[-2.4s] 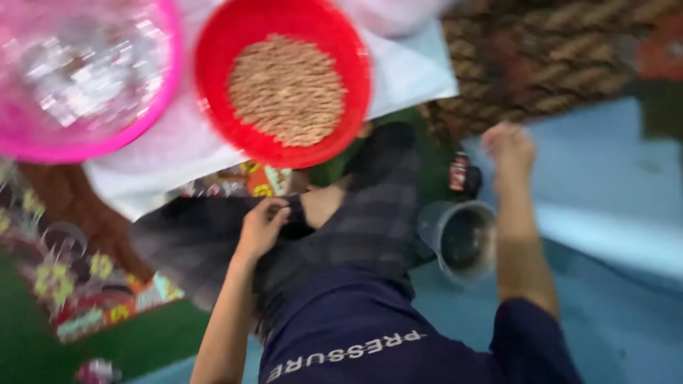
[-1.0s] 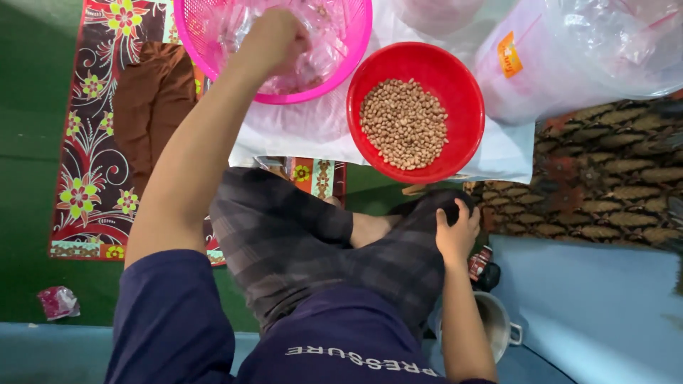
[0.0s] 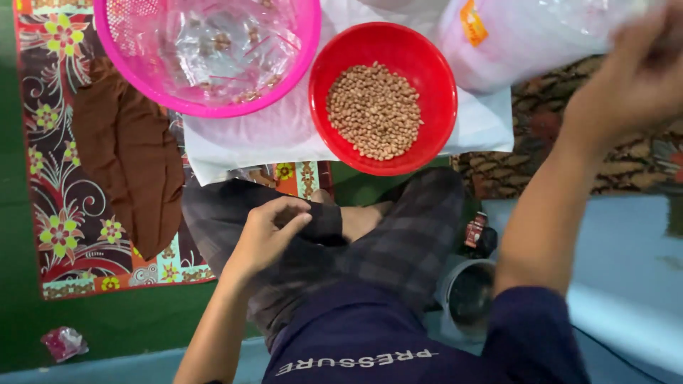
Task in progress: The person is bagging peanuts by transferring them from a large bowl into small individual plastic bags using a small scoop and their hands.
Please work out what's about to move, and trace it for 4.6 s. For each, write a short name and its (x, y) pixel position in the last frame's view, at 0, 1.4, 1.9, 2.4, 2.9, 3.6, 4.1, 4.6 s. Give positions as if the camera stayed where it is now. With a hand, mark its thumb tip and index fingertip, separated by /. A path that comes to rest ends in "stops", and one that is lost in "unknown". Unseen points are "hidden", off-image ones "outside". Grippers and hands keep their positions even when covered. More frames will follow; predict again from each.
small clear zip bag: hidden (256, 6) (343, 193) (336, 223) (329, 212) (339, 227) (347, 224) (410, 110)
left hand: (305, 220)/(307, 210) outside (328, 205)/(329, 201) (325, 229)/(325, 224) (337, 232)/(331, 230) (337, 232)/(333, 223) (332, 232)/(326, 222) (320, 203)/(310, 195)
right hand: (656, 16)/(659, 5) (354, 233)/(348, 226) (360, 186)/(350, 186) (338, 212)/(337, 210) (335, 225)/(338, 224) (341, 229)/(349, 232) (359, 218)/(347, 212) (451, 115)/(450, 101)

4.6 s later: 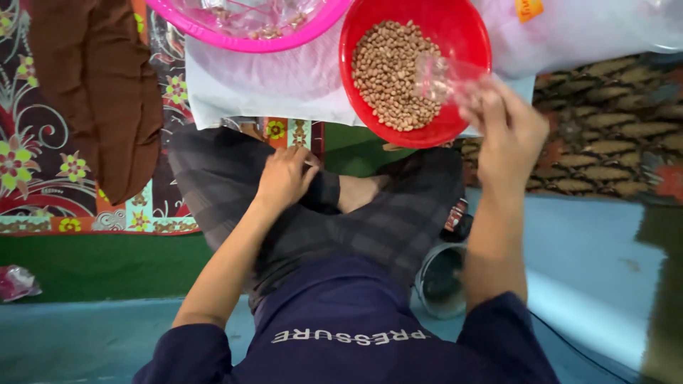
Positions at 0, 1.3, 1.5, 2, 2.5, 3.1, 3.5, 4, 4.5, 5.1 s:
small clear zip bag: hidden hidden hidden hidden (336, 138) (336, 196) (327, 176) (334, 172) (348, 188) (355, 185)
left hand: (319, 169)/(309, 159) (317, 175)/(317, 167) (295, 123)/(296, 113) outside (320, 129)/(319, 133) (327, 187)/(327, 178) (331, 195)/(327, 187) (340, 195)/(334, 192) (346, 190)/(341, 197) (336, 190)/(338, 184)

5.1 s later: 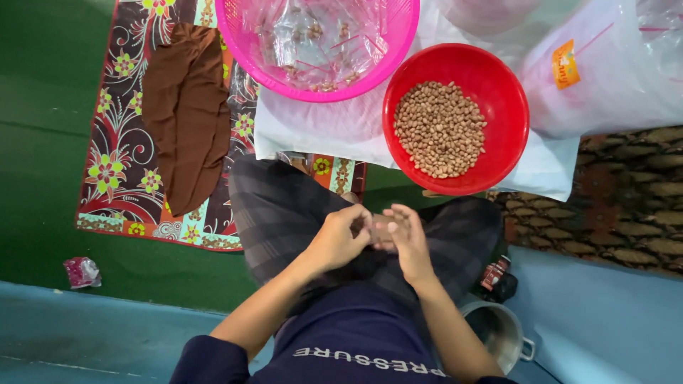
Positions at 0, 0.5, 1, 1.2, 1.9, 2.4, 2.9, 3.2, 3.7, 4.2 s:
small clear zip bag: (384, 229) (382, 225) (462, 127) (476, 122) hidden hidden hidden hidden hidden hidden
small clear zip bag: hidden hidden hidden hidden hidden hidden hidden hidden (372, 185) (368, 219)
left hand: (365, 232)/(368, 227) (357, 223)/(358, 209) (347, 225)/(348, 220) stops
right hand: (390, 226)/(389, 215) (415, 227)/(414, 217) (489, 130)/(489, 121) (500, 118)/(500, 107) (618, 145)/(617, 152) unknown

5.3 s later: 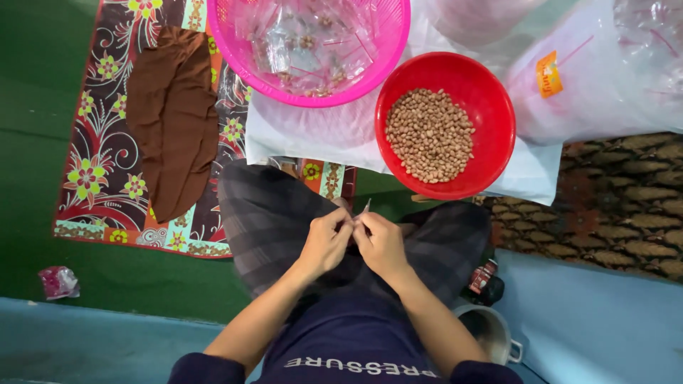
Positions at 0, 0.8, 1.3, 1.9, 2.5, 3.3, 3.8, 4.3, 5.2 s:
small clear zip bag: (359, 217) (359, 227) (361, 231) (406, 193) (475, 114) hidden hidden hidden hidden
left hand: (350, 223)/(352, 232) (349, 239)/(348, 229) (347, 228)/(353, 221) (341, 208)/(339, 205) (342, 219)/(341, 214) (337, 211)/(335, 209) (334, 48)/(361, 22) (332, 8)/(339, 6) (365, 236)/(358, 229)
right hand: (356, 222)/(358, 233) (355, 239)/(370, 250) (372, 222)/(369, 207) (444, 203)/(447, 187) (502, 111)/(506, 98) (533, 216)/(532, 215) (407, 231)/(414, 232) (407, 235)/(410, 233) (369, 228)/(367, 228)

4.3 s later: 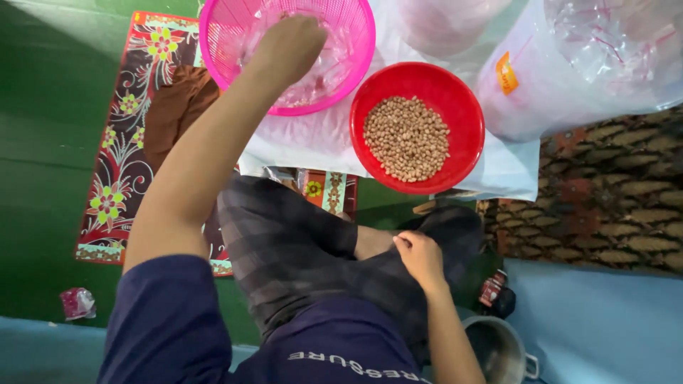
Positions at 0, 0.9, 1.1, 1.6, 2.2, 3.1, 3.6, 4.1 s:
small clear zip bag: hidden (346, 220) (356, 231) (350, 230) (361, 231) hidden hidden hidden
left hand: (308, 39)/(315, 37) (351, 241)/(345, 235) (354, 236)/(350, 240) (343, 239)/(341, 233) (344, 230)/(342, 221) (344, 230)/(340, 219) (335, 230)/(334, 225) (307, 76)/(296, 70)
right hand: (397, 242)/(400, 240) (353, 232)/(352, 233) (359, 231)/(358, 236) (351, 238)/(361, 248) (386, 233)/(385, 226) (558, 107)/(558, 105) (606, 128)/(599, 121) (400, 229)/(397, 222)

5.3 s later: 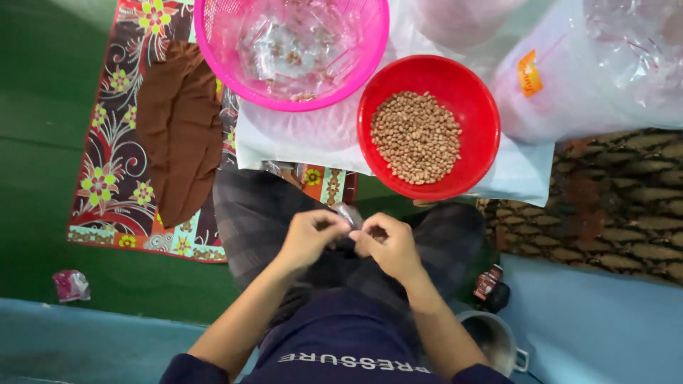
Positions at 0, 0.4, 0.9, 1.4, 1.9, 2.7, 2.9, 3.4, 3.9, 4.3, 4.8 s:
small clear zip bag: (349, 218) (348, 224) (350, 238) (350, 234) (355, 239) (477, 117) (650, 80) hidden hidden hidden hidden
left hand: (346, 229)/(345, 224) (355, 243)/(353, 241) (349, 235)/(345, 243) (342, 235)/(342, 233) (342, 236)/(342, 227) (338, 217)/(333, 210) (336, 218)/(331, 209) (329, 202)/(322, 202) (294, 92)/(288, 61) (276, 82)/(270, 63) (299, 122)/(273, 128)
right hand: (353, 237)/(364, 237) (355, 236)/(359, 236) (357, 242)/(355, 246) (359, 247)/(363, 250) (373, 242)/(373, 235) (511, 114)/(512, 102) outside (531, 229)/(540, 231) (400, 237)/(401, 230) (395, 238)/(396, 231) (359, 251)/(365, 220)

